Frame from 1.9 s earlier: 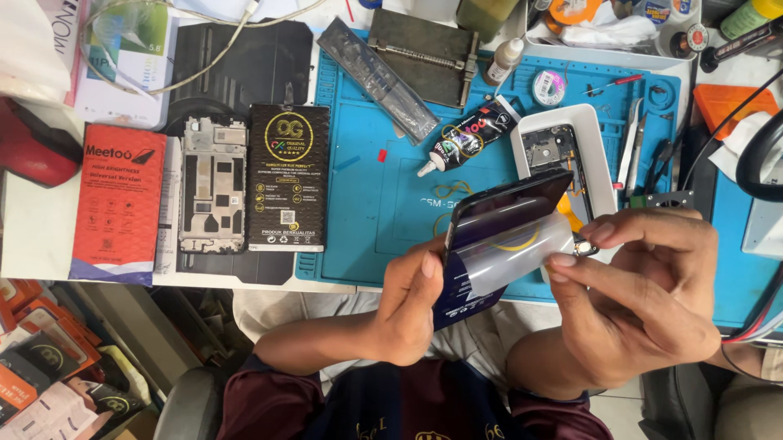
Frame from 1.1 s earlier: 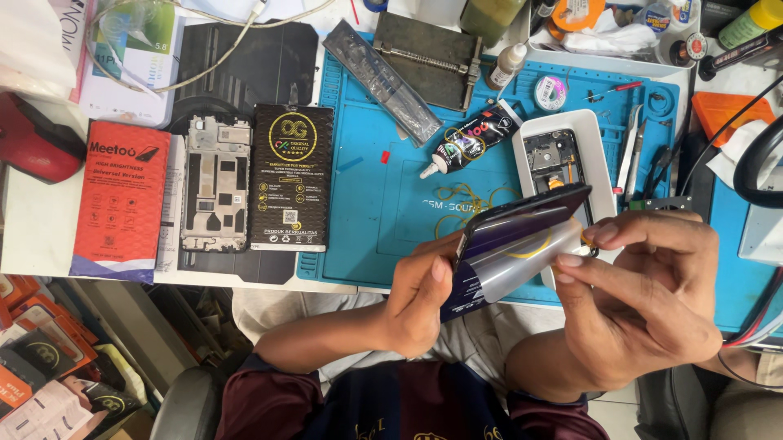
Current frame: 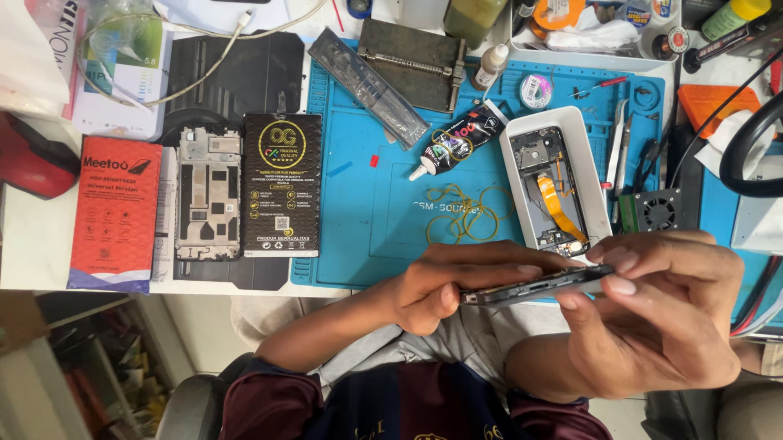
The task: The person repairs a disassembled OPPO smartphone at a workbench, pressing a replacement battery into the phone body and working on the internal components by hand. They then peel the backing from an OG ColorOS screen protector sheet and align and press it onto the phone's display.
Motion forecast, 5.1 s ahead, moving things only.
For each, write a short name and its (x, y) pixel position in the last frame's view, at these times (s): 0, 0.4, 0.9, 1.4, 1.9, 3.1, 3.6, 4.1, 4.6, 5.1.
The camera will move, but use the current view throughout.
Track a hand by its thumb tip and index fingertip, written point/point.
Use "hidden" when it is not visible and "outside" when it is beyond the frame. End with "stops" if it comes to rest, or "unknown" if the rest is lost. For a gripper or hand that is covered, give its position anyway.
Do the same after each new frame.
smartphone with black OG-printed screen film: (536, 287) (538, 288) (547, 303) (537, 313) (538, 330) (556, 339) (555, 341) (557, 342) (512, 247) (408, 161)
left hand: (447, 287)/(534, 271) (447, 287)/(536, 274) (457, 293)/(544, 293) (463, 296)/(544, 300) (469, 309)/(545, 316) (476, 311)/(552, 322) (475, 311)/(551, 323) (477, 313)/(548, 325) (458, 214)/(533, 231) (330, 133)/(432, 114)
right hand: (550, 279)/(623, 273) (551, 285)/(644, 266) (517, 310)/(607, 250) (530, 325)/(586, 281) (554, 349)/(567, 313) (555, 361)/(571, 330) (554, 366)/(571, 334) (553, 368)/(570, 338) (605, 254)/(625, 178) (457, 277)/(480, 236)

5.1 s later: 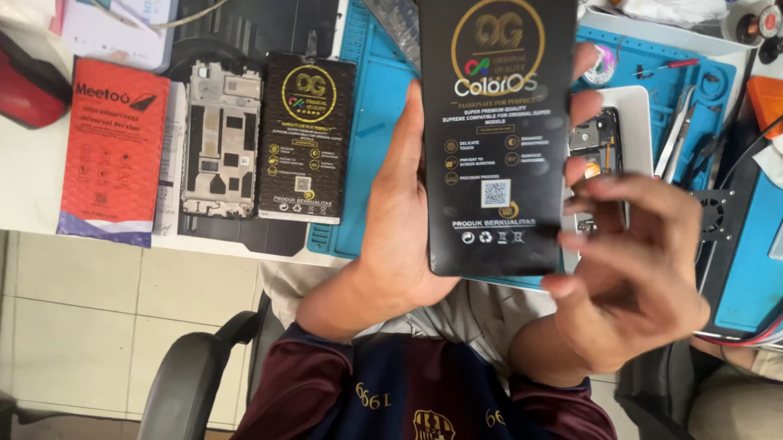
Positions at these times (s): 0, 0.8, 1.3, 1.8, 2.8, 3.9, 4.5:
smartphone with black OG-printed screen film: (497, 128) (467, 144) (470, 149) (472, 149) (499, 144) (479, 132) (484, 130)
left hand: (407, 82)/(534, 72) (342, 118)/(495, 101) (339, 122)/(487, 103) (341, 126)/(487, 97) (576, 213)/(575, 244) (374, 111)/(505, 68) (377, 108)/(506, 71)
right hand: (541, 274)/(575, 229) (465, 302)/(505, 296) (477, 317)/(507, 308) (472, 310)/(506, 298) (457, 280)/(501, 285) (473, 283)/(501, 264) (476, 280)/(505, 261)

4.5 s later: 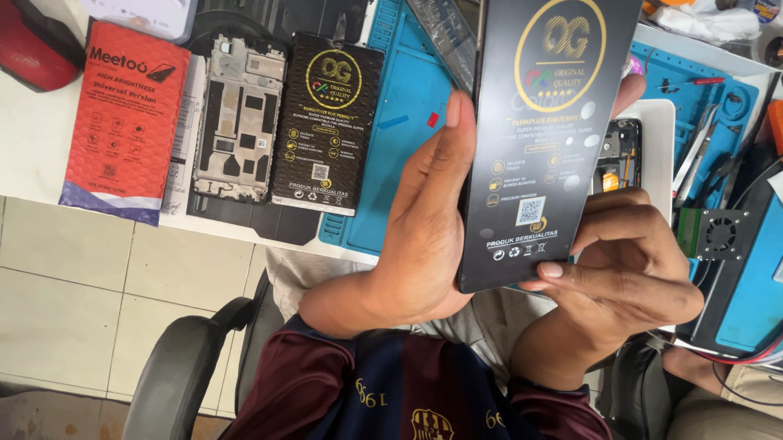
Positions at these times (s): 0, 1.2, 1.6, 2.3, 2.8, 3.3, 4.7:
smartphone with black OG-printed screen film: (543, 130) (621, 129) (650, 134) (617, 144) (601, 136) (592, 136) (628, 148)
left hand: (442, 97)/(574, 70) (524, 90)/(675, 130) (544, 100)/(693, 95) (578, 109)/(665, 114) (568, 104)/(647, 112) (548, 96)/(640, 122) (568, 108)/(661, 130)
right hand: (510, 283)/(547, 267) (533, 293)/(600, 239) (614, 280)/(684, 229) (601, 217)/(646, 179) (596, 209)/(619, 170) (591, 206)/(628, 166) (640, 216)/(642, 199)

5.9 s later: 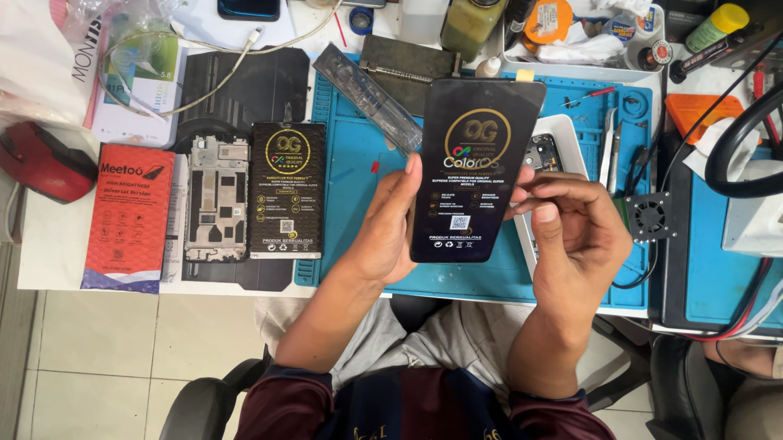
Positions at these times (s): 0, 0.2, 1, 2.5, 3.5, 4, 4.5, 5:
right hand: (540, 202)/(540, 193) (539, 202)/(540, 189) (533, 204)/(536, 195) (530, 203)/(534, 192) (529, 200)/(534, 190) (519, 206)/(531, 187) stops

